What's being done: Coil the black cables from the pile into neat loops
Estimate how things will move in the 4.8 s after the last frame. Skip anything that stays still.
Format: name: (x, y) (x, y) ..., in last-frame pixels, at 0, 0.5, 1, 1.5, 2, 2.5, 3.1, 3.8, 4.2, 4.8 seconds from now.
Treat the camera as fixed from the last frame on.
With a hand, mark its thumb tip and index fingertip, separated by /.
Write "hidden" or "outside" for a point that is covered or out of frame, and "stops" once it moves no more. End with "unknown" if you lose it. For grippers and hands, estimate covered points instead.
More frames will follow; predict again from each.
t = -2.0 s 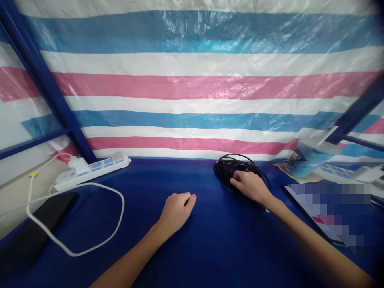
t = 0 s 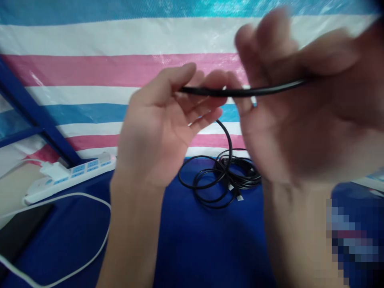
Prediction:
black HDMI cable: (225, 94) (195, 161) (189, 121) (209, 91) (213, 161) (199, 113) (171, 95) (205, 147) (208, 147) (220, 145)
left hand: (186, 72)/(208, 81) (221, 141)/(201, 159) (160, 87)/(166, 77) unknown

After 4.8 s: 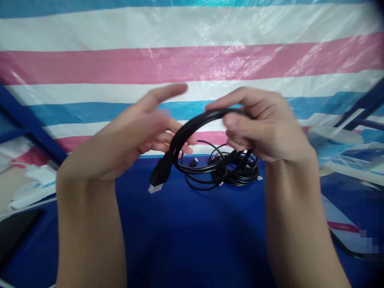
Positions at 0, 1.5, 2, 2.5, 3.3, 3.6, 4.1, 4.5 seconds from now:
black HDMI cable: (207, 140) (176, 80) (196, 128) (206, 83) (189, 81) (195, 130) (203, 121) (223, 126)
left hand: (184, 121)/(185, 94) (165, 108)/(161, 100) (178, 108)/(163, 122) (189, 81)/(156, 121) (151, 68)/(150, 103) (194, 114)/(168, 132) (192, 71)/(192, 106) (183, 173)/(210, 107)
right hand: (216, 118)/(210, 111) (171, 109)/(177, 97) (214, 147)/(190, 125) (218, 85)/(211, 76) (211, 92)/(216, 70) (201, 117)/(202, 123) (208, 104)/(210, 101) (231, 103)/(232, 103)

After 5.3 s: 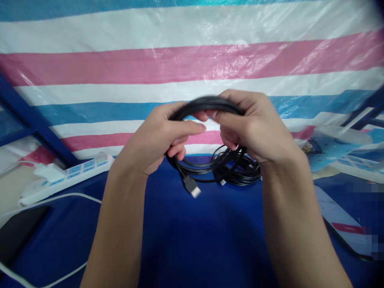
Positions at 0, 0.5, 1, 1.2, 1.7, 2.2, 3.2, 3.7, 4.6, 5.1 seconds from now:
black HDMI cable: (207, 136) (188, 109) (179, 108) (193, 100) (200, 127) (191, 130) (205, 107) (211, 144) (163, 168) (140, 178)
left hand: (203, 128)/(203, 121) (163, 89)/(169, 97) (159, 116)/(160, 118) (177, 106)/(176, 108) (196, 106)/(198, 120) (184, 114)/(178, 118) (201, 78)/(197, 121) (217, 119)/(198, 134) (162, 152)/(162, 155) (135, 167)/(132, 165)
right hand: (206, 118)/(207, 122) (212, 98)/(210, 94) (221, 80)/(188, 92) (204, 96)/(203, 90) (207, 112)/(208, 112) (193, 124)/(191, 121) (216, 104)/(213, 100) (219, 121)/(217, 125) (169, 151)/(171, 154) (157, 165)/(158, 161)

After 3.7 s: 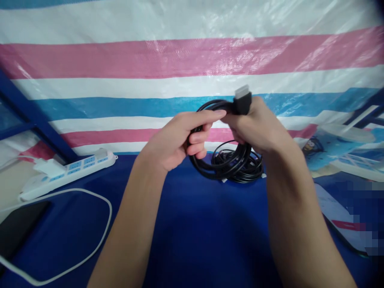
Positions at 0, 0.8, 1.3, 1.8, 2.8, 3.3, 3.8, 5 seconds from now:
black HDMI cable: (220, 138) (165, 164) (142, 174) (138, 177) (140, 181) stops
black HDMI cable: hidden (237, 162) (237, 162) (237, 162) (236, 161) (242, 172) (226, 114) (235, 77)
left hand: (224, 113)/(204, 128) (164, 148)/(164, 152) (136, 163)/(132, 161) (159, 171)/(152, 164) (164, 182)/(168, 182) (193, 203)/(189, 179) (162, 144)/(159, 156) (197, 102)/(207, 109)
right hand: (223, 117)/(222, 120) (171, 147)/(172, 151) (158, 162)/(159, 158) (261, 160)/(253, 158) (252, 161)/(253, 162) (267, 150)/(255, 147) (265, 105)/(251, 110) (222, 116)/(207, 123)

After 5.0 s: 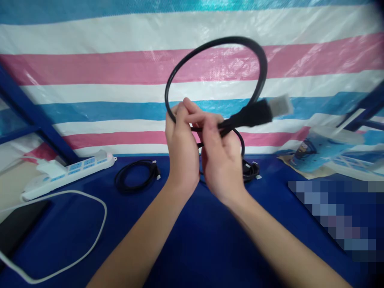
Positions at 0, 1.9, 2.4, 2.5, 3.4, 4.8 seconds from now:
black HDMI cable: (217, 84) (210, 108) (201, 124) (197, 119) (229, 146) (205, 110)
right hand: (203, 118)/(191, 124) (238, 100)/(224, 124) (211, 113)/(216, 108) (213, 111)/(215, 107) (234, 124)/(222, 120) (217, 113)/(213, 98)

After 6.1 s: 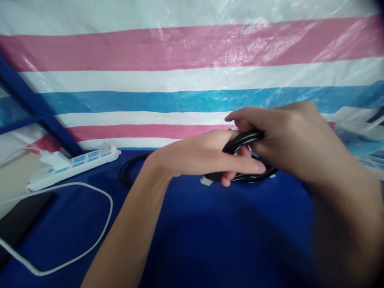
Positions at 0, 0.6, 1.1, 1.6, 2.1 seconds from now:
black HDMI cable: (243, 152) (238, 143) (227, 139) (228, 151) (209, 112)
left hand: (258, 171)/(249, 165) (263, 132)/(241, 143) (237, 126)/(209, 142) (253, 133)/(228, 160) (183, 88)/(171, 116)
right hand: (256, 134)/(238, 132) (243, 116)/(232, 118) (230, 123)/(225, 131) (226, 143)/(233, 150) (246, 79)/(215, 94)

